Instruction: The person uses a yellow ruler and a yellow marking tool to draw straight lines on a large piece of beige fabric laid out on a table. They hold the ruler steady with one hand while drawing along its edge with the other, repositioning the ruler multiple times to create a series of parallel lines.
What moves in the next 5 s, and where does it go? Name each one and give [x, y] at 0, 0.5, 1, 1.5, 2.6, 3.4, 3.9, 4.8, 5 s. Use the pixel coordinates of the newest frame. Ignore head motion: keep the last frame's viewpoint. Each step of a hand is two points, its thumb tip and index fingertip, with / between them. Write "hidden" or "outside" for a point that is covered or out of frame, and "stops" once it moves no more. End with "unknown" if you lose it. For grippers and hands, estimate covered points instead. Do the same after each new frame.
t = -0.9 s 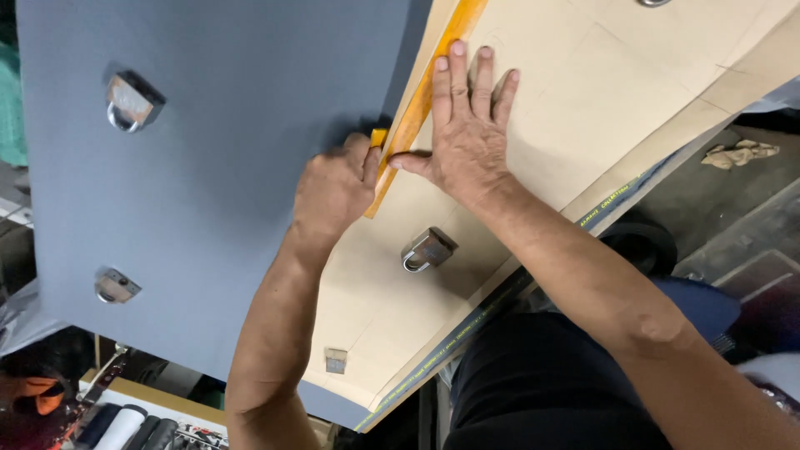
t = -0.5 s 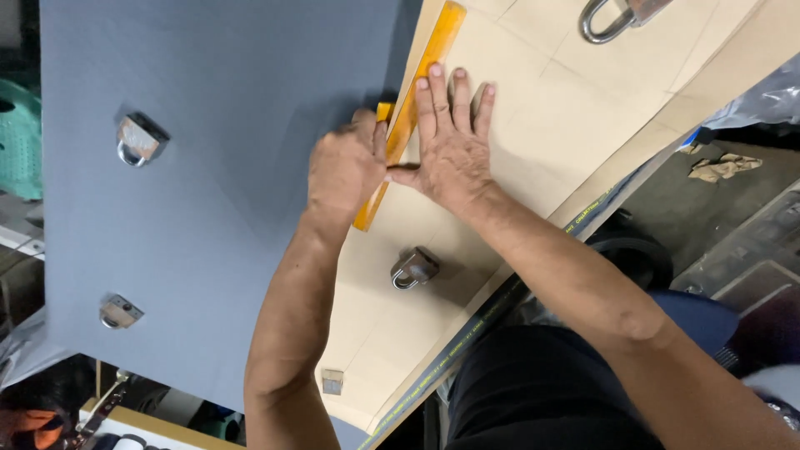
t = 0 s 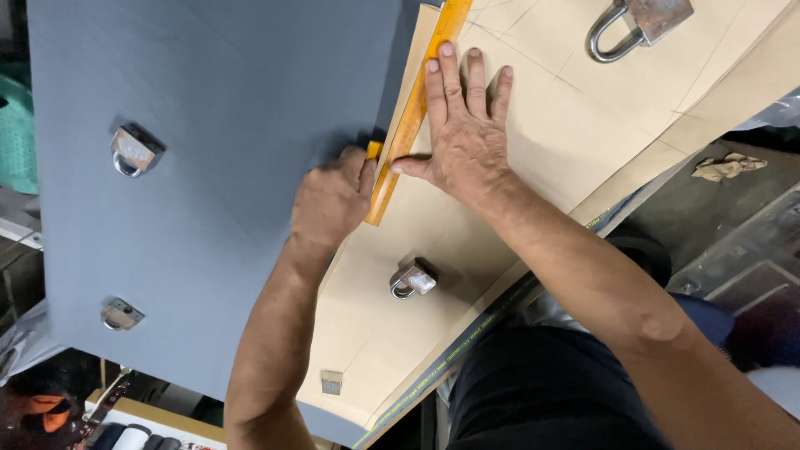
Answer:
yellow ruler: [415, 105] [415, 103] [422, 85] [431, 76] [421, 94] [459, 134] [464, 138] [528, 61] [545, 34]
yellow tailor's chalk: [374, 150] [388, 115] [400, 81] [423, 24] outside [401, 209] [408, 245] [495, 178] [509, 153]
left hand: [368, 162]/[357, 169] [382, 127]/[369, 139] [396, 99]/[382, 106] [420, 46]/[403, 62] outside [395, 223]/[396, 219] [404, 258]/[403, 244] [495, 190]/[485, 182] [508, 171]/[501, 159]
right hand: [391, 173]/[432, 62] [393, 176]/[431, 62] [398, 158]/[437, 40] [403, 160]/[440, 41] [399, 157]/[438, 41] [436, 187]/[484, 85] [439, 182]/[498, 84] [555, 41]/outside outside

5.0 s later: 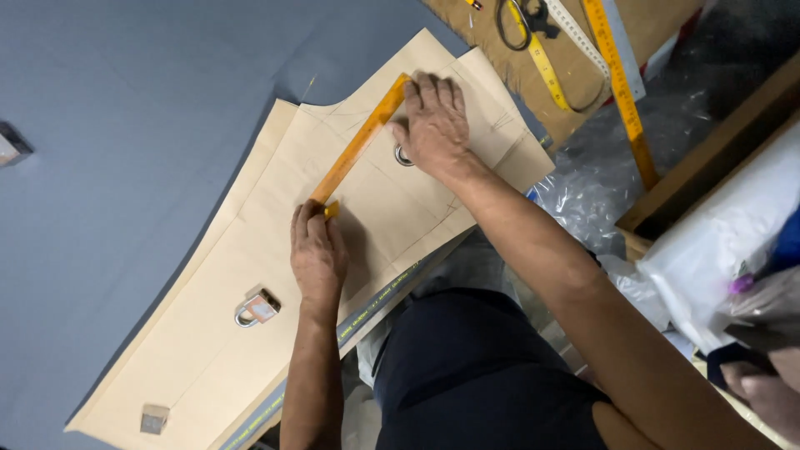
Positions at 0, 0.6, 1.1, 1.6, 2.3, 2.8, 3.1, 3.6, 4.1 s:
yellow ruler: [360, 140] [368, 94] [360, 86] [362, 87] [366, 92] [379, 78] [389, 68] [378, 83] [367, 98]
yellow tailor's chalk: [330, 210] [328, 173] [310, 166] [310, 165] [331, 167] [337, 107] [351, 79] [440, 15] [247, 218]
left hand: [327, 222]/[325, 213] [327, 184]/[326, 183] [309, 178]/[307, 176] [308, 176]/[305, 171] [330, 176]/[313, 158] [332, 116]/[323, 129] [340, 86]/[334, 99] [430, 24]/[424, 34] [236, 215]/[221, 233]
right hand: [387, 123]/[409, 79] [386, 79]/[439, 31] [384, 75]/[435, 30] [369, 94]/[438, 30] [364, 95]/[436, 30] [364, 93]/[437, 28] [366, 90]/[437, 26] [375, 94]/[438, 23] [368, 94]/[435, 35]

